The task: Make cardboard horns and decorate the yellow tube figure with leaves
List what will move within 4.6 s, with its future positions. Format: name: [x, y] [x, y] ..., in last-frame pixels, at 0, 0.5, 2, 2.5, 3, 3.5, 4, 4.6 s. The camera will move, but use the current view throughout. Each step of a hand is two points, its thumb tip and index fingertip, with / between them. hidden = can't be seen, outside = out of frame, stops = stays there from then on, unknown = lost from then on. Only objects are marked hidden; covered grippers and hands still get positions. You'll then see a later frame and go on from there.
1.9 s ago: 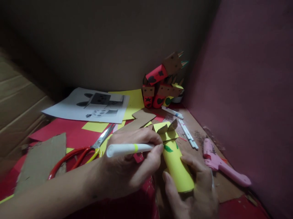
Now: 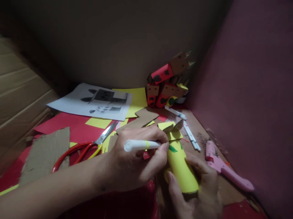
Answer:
white marker with green tip: [146, 145] [146, 146] [149, 150] [150, 151] [148, 151] [150, 159] [150, 161] [148, 164]
yellow tube figure with cardboard horns: [179, 161] [180, 161] [187, 159] [187, 159] [187, 160] [187, 161] stops
left hand: [166, 146]/[169, 150] [164, 146]/[168, 150] [169, 150]/[174, 152] [170, 150]/[173, 152] [168, 150]/[173, 153] [171, 157]/[176, 162] [172, 157]/[178, 162] [171, 161]/[177, 165]
right hand: [172, 171]/[189, 157] [172, 170]/[190, 158] [187, 164]/[194, 159] [185, 165]/[194, 159] [186, 167]/[193, 160] [186, 168]/[193, 160] [186, 168]/[194, 161] [184, 172]/[195, 162]

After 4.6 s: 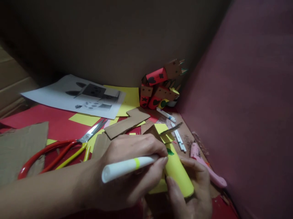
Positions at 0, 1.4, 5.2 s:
white marker with green tip: [137, 163] [143, 147] [108, 100]
yellow tube figure with cardboard horns: [174, 163] [173, 158] [150, 129]
left hand: [160, 160]/[165, 164] [163, 157]/[172, 156] [135, 102]/[134, 109]
right hand: [170, 171]/[181, 163] [166, 177]/[181, 162] [143, 137]/[141, 124]

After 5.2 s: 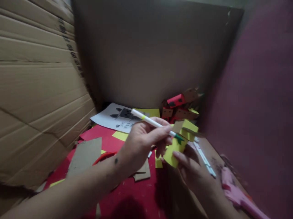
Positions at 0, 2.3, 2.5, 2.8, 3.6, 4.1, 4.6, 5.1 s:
white marker with green tip: [157, 125] [152, 158] [153, 158] [152, 157] [149, 154] [144, 153] [143, 157] [143, 160]
yellow tube figure with cardboard horns: [179, 145] hidden hidden [179, 146] [177, 148] [175, 151] stops
left hand: [172, 126]/[171, 130] [161, 160]/[159, 162] [162, 162]/[159, 162] [162, 161]/[160, 161] [161, 156]/[157, 156] [161, 158]/[157, 157] [162, 161]/[160, 161] [163, 163]/[161, 162]

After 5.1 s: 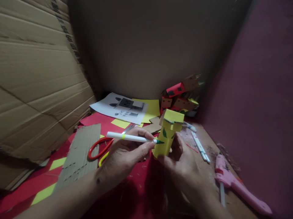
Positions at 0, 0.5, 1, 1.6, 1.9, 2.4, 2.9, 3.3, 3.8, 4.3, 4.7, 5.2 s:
white marker with green tip: [136, 139] [136, 139] [136, 140] [136, 140] [136, 139] [135, 137] [133, 134] [134, 135] [133, 140] [135, 148] stops
left hand: [154, 142]/[153, 142] [154, 143]/[153, 144] [154, 145]/[152, 145] [155, 143]/[153, 146] [155, 143]/[153, 145] [154, 141]/[151, 142] [151, 137]/[149, 138] [151, 138]/[149, 139] [151, 142]/[152, 143] [152, 149]/[155, 149] stops

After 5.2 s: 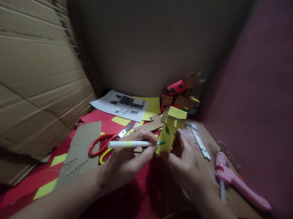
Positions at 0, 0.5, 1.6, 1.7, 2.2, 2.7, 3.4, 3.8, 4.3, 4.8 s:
white marker with green tip: [136, 144] [135, 137] [134, 137] [135, 138] [136, 143] [135, 138] [135, 137] [134, 138] stops
left hand: [154, 145]/[158, 145] [152, 138]/[153, 140] [152, 137]/[153, 138] [152, 139]/[154, 139] [153, 144]/[157, 145] [151, 140]/[154, 140] stops

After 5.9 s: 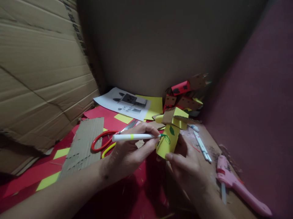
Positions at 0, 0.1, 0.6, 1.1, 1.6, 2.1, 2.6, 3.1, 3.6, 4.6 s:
white marker with green tip: [139, 137] [139, 137] [139, 137] [139, 139] [140, 142] [139, 138] [140, 143] [139, 142] [141, 146] [138, 138]
left hand: [155, 138]/[159, 138] [155, 139]/[159, 139] [155, 139]/[158, 138] [155, 140]/[159, 141] [156, 143]/[160, 145] [155, 140]/[159, 142] [157, 144]/[161, 145] [157, 143]/[161, 145] [158, 147]/[164, 149] [155, 140]/[159, 142]

